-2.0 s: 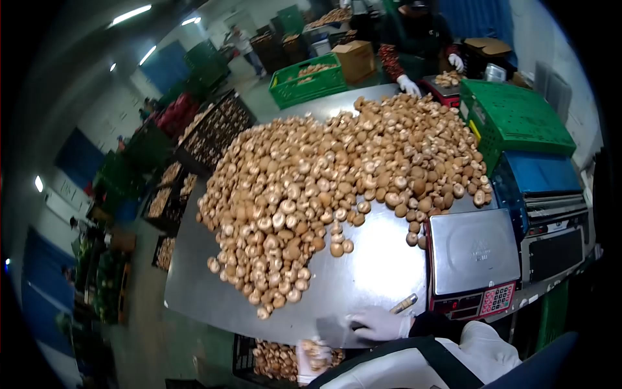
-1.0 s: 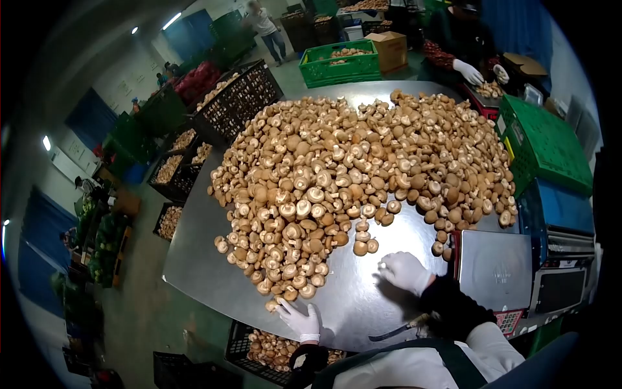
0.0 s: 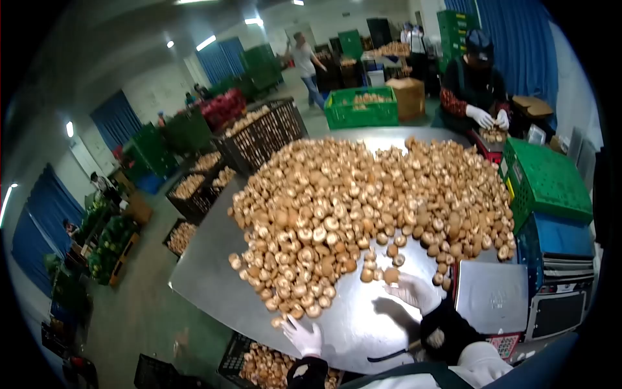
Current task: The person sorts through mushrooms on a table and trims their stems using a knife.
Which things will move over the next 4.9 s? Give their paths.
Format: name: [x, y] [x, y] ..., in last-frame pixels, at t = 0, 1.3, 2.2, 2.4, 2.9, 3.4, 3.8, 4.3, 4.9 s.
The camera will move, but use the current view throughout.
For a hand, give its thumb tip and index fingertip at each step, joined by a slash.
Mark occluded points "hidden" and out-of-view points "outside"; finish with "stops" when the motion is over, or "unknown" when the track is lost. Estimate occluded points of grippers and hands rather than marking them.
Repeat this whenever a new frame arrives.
left hand: [315, 325]/[287, 316] [313, 324]/[286, 316] [333, 294]/[310, 278] [344, 291]/[328, 274] [378, 296]/[376, 280] [347, 286]/[331, 270] [389, 281]/[383, 260] [333, 252]/[335, 246] [290, 350]/[298, 344]
right hand: [398, 276]/[387, 271] [301, 307]/[296, 294] [333, 274]/[329, 261] [333, 277]/[330, 260] [389, 267]/[390, 260] [338, 264]/[335, 255] [404, 261]/[405, 254] [409, 306]/[408, 302] [350, 341]/[349, 331]

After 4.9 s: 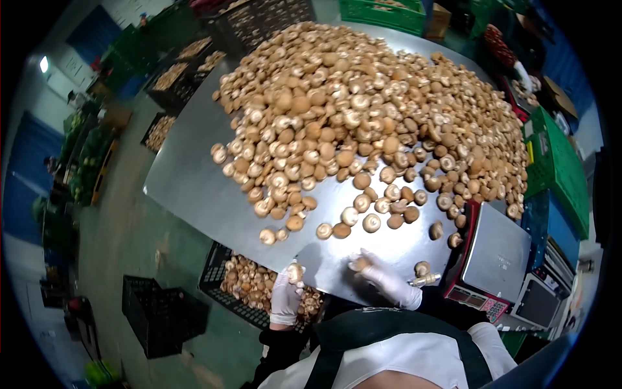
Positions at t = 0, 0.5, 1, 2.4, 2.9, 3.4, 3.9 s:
curved knife with wooden handle: [415, 282] [399, 284] [400, 277] [375, 288] stops
brown mushroom: [294, 274] [259, 294] [291, 282] hidden hidden hidden hidden
left hand: [285, 272]/[294, 263] [259, 302]/[251, 289] [296, 291]/[277, 273] [392, 242]/[387, 189] [432, 180]/[430, 147] [468, 135]/[451, 107] [451, 129]/[454, 120]
right hand: [362, 269]/[358, 253] [415, 291]/[408, 279] [409, 286]/[407, 277] [408, 244]/[436, 221] [436, 176]/[468, 174] [472, 134]/[491, 134] [482, 121]/[501, 119]

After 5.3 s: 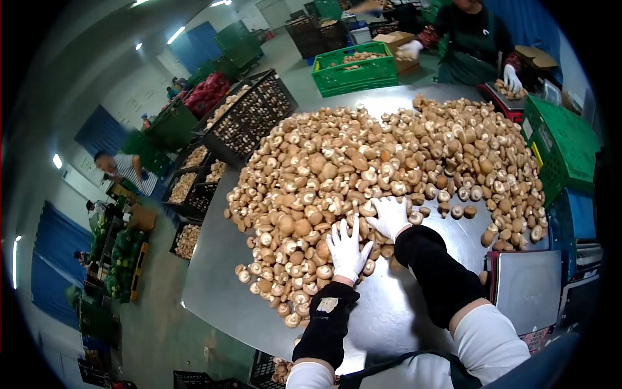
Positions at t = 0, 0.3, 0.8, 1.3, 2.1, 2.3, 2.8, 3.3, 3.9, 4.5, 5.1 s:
curved knife with wooden handle: [406, 367] [406, 367] [406, 367] [410, 365] outside outside [374, 378] [457, 308] [445, 254] [431, 214] [446, 197]
brown mushroom: hidden hidden [376, 322] [353, 379] outside outside outside [444, 322] hidden hidden hidden
brown mushroom: hidden hidden hidden hidden hidden hidden hidden hidden [382, 311] [391, 352] [386, 318]
left hand: [370, 243]/[356, 217] [379, 259]/[377, 240] [379, 326]/[368, 309] [349, 384]/[350, 372] outside outside outside [397, 348]/[380, 332] [387, 315]/[376, 306] [392, 343]/[395, 346] [391, 317]/[385, 304]
right hand: [367, 219]/[374, 200] [385, 246]/[387, 231] [384, 336]/[388, 327] [425, 371]/[429, 353] outside outside [382, 385]/[389, 378] [446, 322]/[441, 322] [461, 221]/[463, 218] [439, 212]/[440, 212] [462, 195]/[459, 196]

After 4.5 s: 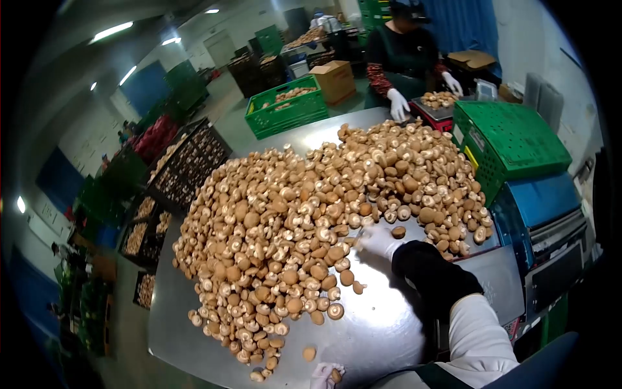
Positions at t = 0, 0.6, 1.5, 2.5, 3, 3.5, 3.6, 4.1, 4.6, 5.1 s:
curved knife with wooden handle: [354, 243] [373, 222] [347, 369] outside outside outside [354, 379] outside outside outside
brown mushroom: [334, 375] [330, 345] [344, 380] outside outside outside [351, 360] hidden hidden hidden
left hand: [333, 368]/[337, 370] [334, 343]/[325, 332] [350, 388]/[344, 371] outside outside outside outside outside outside outside
right hand: [361, 240]/[363, 239] [386, 219]/[384, 219] [351, 381]/[350, 378] outside outside outside [347, 352]/[346, 364] outside outside outside

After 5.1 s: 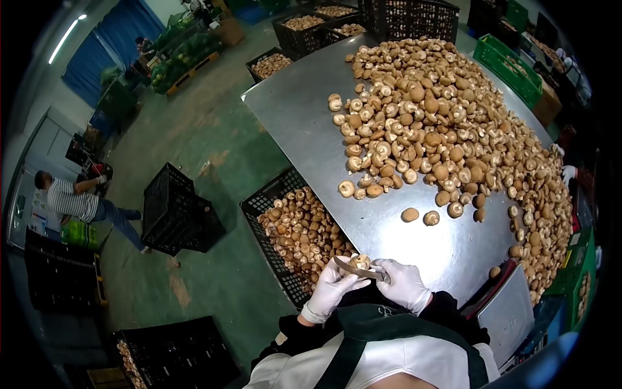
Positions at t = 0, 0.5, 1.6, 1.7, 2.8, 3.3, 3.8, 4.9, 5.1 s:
curved knife with wooden handle: [369, 274] [370, 271] [445, 259] [436, 258] [394, 263] [407, 254] [545, 253] [418, 275] [409, 277]
brown mushroom: [359, 265] [332, 261] [437, 242] [434, 246] [387, 253] [365, 240] [530, 247] hidden hidden
left hand: [355, 276]/[352, 261] [349, 269]/[322, 250] [437, 252]/[441, 234] [434, 260]/[438, 241] [390, 264]/[384, 241] [373, 248]/[367, 235] [415, 221]/[421, 207] [307, 191]/[295, 180] [320, 193]/[310, 179]
right hand: [382, 279]/[378, 264] [375, 282]/[375, 276] [452, 270]/[459, 251] [446, 270]/[451, 249] [405, 272]/[410, 245] [401, 271]/[394, 266] [546, 243]/[540, 249] [418, 288]/[418, 283] [414, 292]/[413, 286]

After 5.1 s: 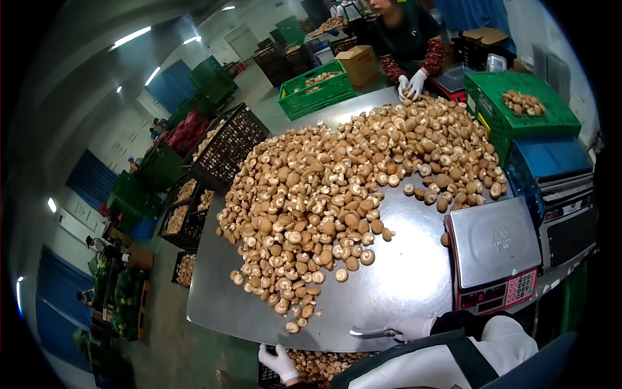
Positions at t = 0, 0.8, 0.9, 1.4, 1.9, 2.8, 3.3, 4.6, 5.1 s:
curved knife with wooden handle: [381, 334] [396, 322] [403, 307] [431, 285] [425, 283] [431, 289] [440, 291] [435, 292] [435, 294]
brown mushroom: hidden hidden hidden hidden hidden [332, 246] [332, 246] [336, 294] [331, 314]
left hand: [277, 347]/[263, 345] [348, 237]/[328, 219] [352, 239]/[333, 218] [406, 238]/[396, 210] [375, 275]/[364, 260] [401, 239]/[391, 220] [304, 320]/[283, 314] [342, 297]/[330, 291] [317, 314]/[328, 306]
right hand: [395, 337]/[392, 333] [411, 327]/[405, 320] [412, 319]/[409, 311] [427, 313]/[438, 288] [422, 320]/[423, 294] [425, 324]/[430, 300] [425, 327]/[437, 298] [427, 327]/[432, 297] [430, 319]/[430, 305]

